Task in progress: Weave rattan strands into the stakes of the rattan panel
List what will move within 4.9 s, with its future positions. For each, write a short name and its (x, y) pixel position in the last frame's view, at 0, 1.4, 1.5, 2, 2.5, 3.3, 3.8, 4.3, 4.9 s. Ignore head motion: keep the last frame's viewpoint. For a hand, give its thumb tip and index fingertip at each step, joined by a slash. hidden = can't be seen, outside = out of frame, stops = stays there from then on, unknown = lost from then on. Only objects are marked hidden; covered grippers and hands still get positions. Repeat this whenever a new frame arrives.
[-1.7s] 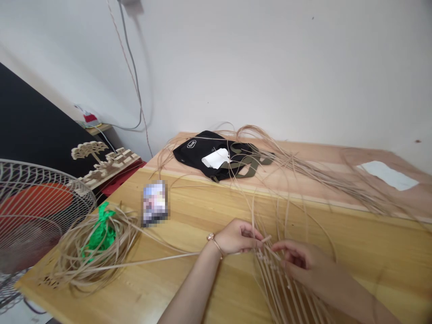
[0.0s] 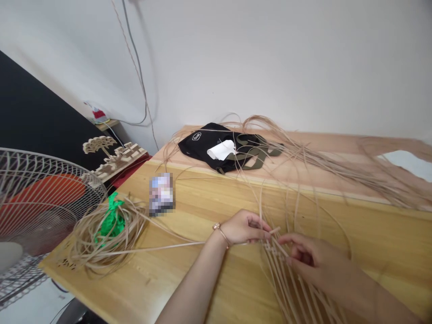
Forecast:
woven rattan panel: (283, 265) (290, 257) (289, 256) (284, 251) (285, 261) (293, 269) (289, 266) (280, 262) (279, 261)
long rattan weaving strand: (175, 246) (173, 247) (174, 246) (162, 248) (175, 247) (181, 247) (179, 246) stops
right hand: (287, 256)/(277, 246) (161, 212)/(166, 199) (157, 211)/(163, 196) (146, 219)/(160, 202) (311, 247)/(303, 244) (316, 248)/(309, 252) (296, 241)/(288, 236) (274, 229)/(272, 229) (274, 233)/(272, 236)

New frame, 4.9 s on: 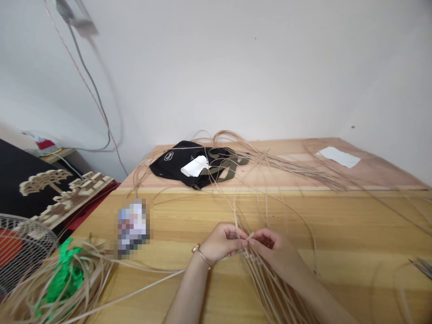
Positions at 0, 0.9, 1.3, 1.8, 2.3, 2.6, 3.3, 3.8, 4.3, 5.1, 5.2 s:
woven rattan panel: (258, 266) (259, 266) (259, 267) (265, 266) stops
right hand: (250, 239)/(250, 243) (254, 235)/(251, 241) (255, 231)/(249, 229) (246, 223)/(233, 223) (246, 239)/(247, 239) stops

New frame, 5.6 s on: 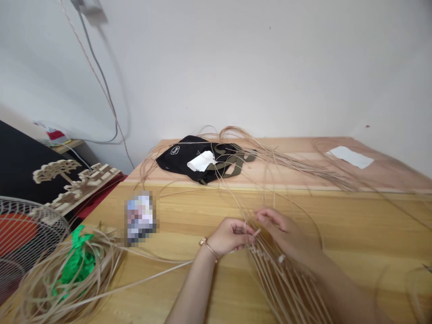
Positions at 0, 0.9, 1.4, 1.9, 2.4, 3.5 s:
woven rattan panel: (274, 263) (264, 258) stops
left hand: (258, 239)/(256, 238) (252, 229)/(254, 235) (253, 230)/(257, 236) (253, 230)/(256, 236) (254, 230)/(256, 236) (258, 238)/(256, 237)
right hand: (261, 216)/(257, 221) (264, 233)/(259, 226) (263, 237)/(258, 233) (264, 236)/(258, 235) (264, 237)/(258, 233) (264, 237)/(257, 232)

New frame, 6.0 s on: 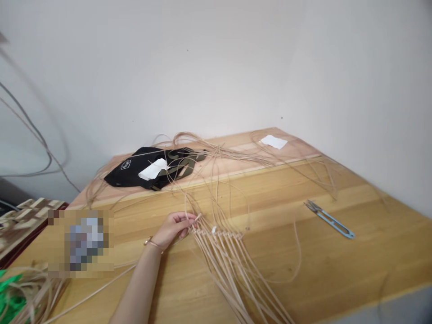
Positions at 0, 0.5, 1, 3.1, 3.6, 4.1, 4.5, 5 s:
long rattan weaving strand: (105, 286) (118, 273) hidden (108, 265) (108, 265) (108, 265) (103, 266) (105, 264)
left hand: (195, 220)/(196, 220) (193, 217)/(195, 217) (195, 215)/(195, 209) (184, 222)/(188, 220) (183, 224)/(188, 220) (190, 219)/(189, 210) (195, 222)/(194, 210) (193, 218)/(198, 214)

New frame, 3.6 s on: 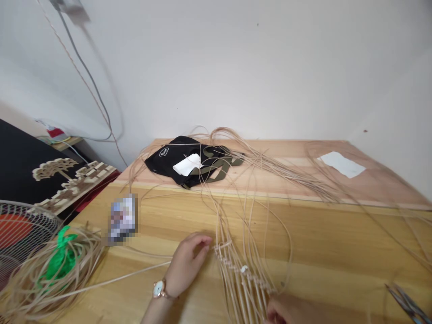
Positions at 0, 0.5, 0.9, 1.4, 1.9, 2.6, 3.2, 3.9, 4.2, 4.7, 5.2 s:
long rattan weaving strand: (135, 273) (135, 273) (127, 272) (129, 271) (130, 270) (128, 272) stops
left hand: (207, 246)/(213, 243) (216, 247)/(217, 233) (221, 252)/(222, 233) (221, 249)/(225, 241) (221, 249)/(225, 244) (221, 247)/(224, 244) (221, 246)/(224, 244) (220, 247)/(224, 245) (220, 248)/(223, 243) (217, 248)/(223, 241) (217, 249)/(223, 240)

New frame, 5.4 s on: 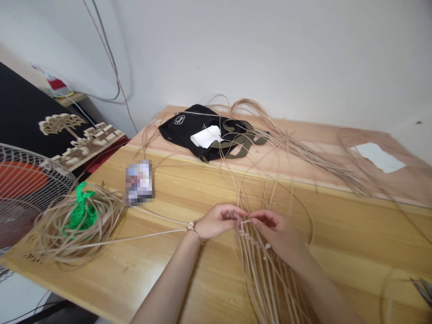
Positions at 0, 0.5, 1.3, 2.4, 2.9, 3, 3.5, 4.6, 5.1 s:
woven rattan panel: (260, 247) (260, 247) (255, 245) (255, 250) (259, 254) stops
right hand: (253, 218)/(249, 218) (252, 218)/(250, 214) (260, 268)/(241, 267) (250, 284)/(241, 280) (257, 238)/(260, 234) (257, 237)/(258, 233) (260, 259)/(256, 262) (236, 248)/(225, 243) (233, 251)/(226, 240)

